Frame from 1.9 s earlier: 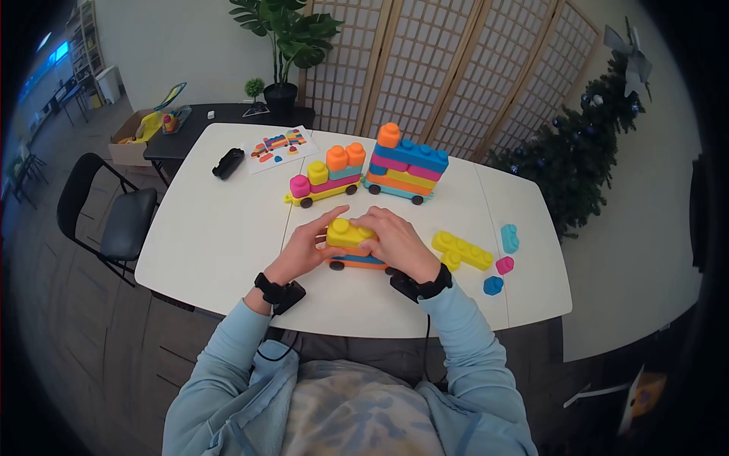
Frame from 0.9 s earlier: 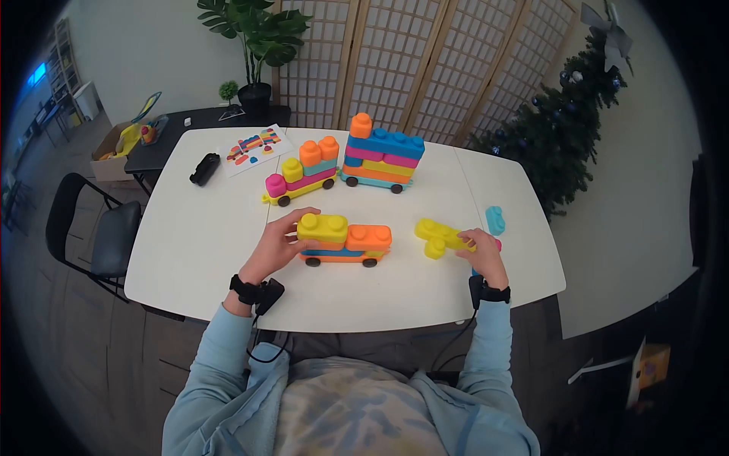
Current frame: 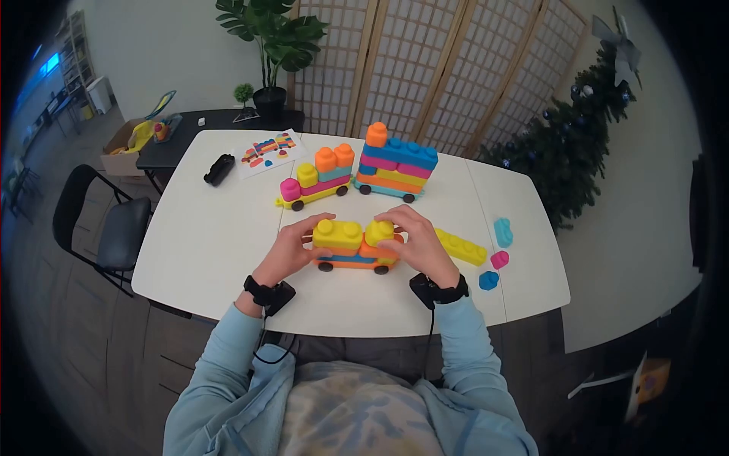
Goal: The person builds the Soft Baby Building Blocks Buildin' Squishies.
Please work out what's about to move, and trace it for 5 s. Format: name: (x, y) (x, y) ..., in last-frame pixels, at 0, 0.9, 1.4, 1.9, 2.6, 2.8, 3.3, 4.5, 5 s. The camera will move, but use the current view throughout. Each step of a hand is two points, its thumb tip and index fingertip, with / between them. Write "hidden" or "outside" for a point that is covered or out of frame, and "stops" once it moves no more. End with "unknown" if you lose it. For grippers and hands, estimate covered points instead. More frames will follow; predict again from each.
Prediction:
small blue block: (489, 280) (489, 280) (493, 268) (495, 261) (397, 238) (396, 238) (395, 238) (397, 248) (397, 248)
long yellow four-stud block: (460, 246) (460, 246) (460, 246) (460, 246) (460, 246) (460, 246) (460, 246) (364, 224) (361, 225)
left hand: (331, 250)/(333, 212) (333, 251)/(334, 213) (331, 251)/(334, 214) (333, 250)/(335, 214) (332, 249)/(333, 213) (331, 250)/(333, 213) (331, 251)/(334, 213) (331, 249)/(324, 201) (333, 250)/(324, 194)
right hand: (382, 241)/(381, 217) (374, 248)/(370, 223) (464, 241)/(478, 229) (481, 263)/(497, 249) (394, 250)/(391, 223) (392, 251)/(389, 223) (390, 253)/(389, 218) (386, 235)/(374, 207) (383, 237)/(369, 212)

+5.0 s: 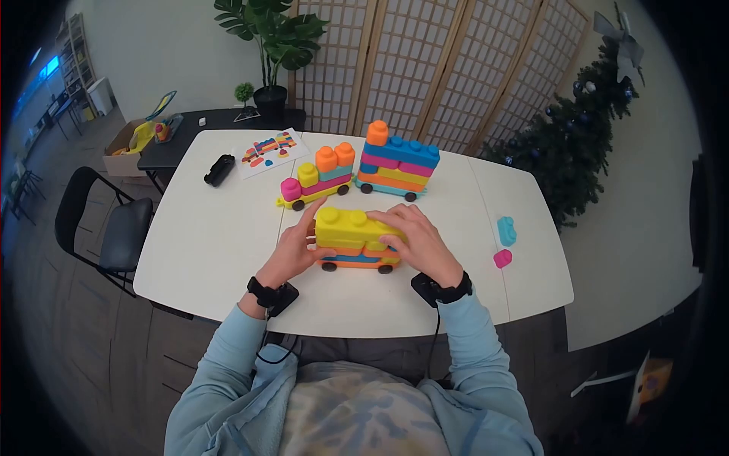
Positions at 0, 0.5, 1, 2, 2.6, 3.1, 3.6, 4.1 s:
light blue two-stud block: (507, 230) (507, 230) (507, 230) (505, 225) (375, 211) (368, 219) stops
small pink block: (502, 258) (502, 258) (503, 255) (462, 240) (462, 240) (462, 240) (453, 239) (422, 215)
left hand: (334, 251)/(324, 194) (335, 250)/(330, 216) stops
right hand: (384, 237)/(370, 212) (402, 231)/(401, 199) (494, 258)/(512, 243) (501, 226)/(515, 216) (377, 225)/(372, 191) (373, 231)/(370, 193) (450, 240)/(454, 223) (425, 226)/(424, 194)

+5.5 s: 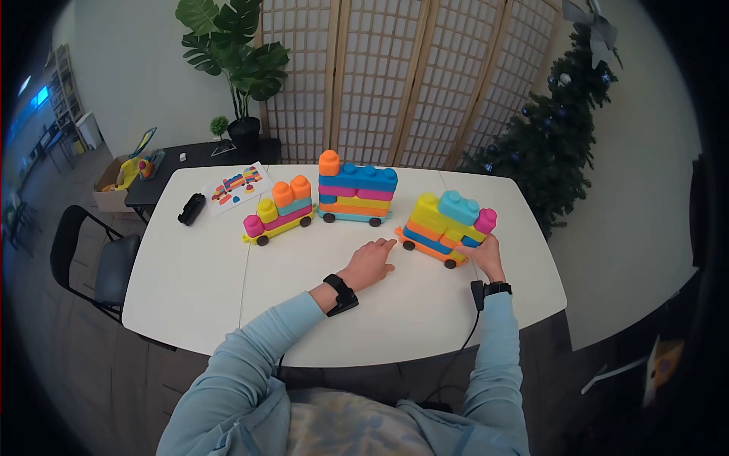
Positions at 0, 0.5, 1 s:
toy train car with orange base: (433, 244) (433, 228) (431, 227)
yellow two-stud block: (427, 222) (427, 206) (425, 207)
small yellow one-stud block: (451, 237) (450, 220) (449, 218)
small blue block: (470, 242) (469, 223) (466, 221)
long yellow four-stud block: (449, 220) (450, 203) (446, 201)
light blue two-stud block: (458, 207) (454, 193) (451, 192)
small pink block: (485, 220) (480, 202) (478, 201)
left hand: (390, 264)/(393, 237) (395, 186)/(402, 158) (381, 196)/(386, 170)
right hand: (456, 247)/(464, 231) (456, 228)/(463, 215) (455, 227)/(461, 212)

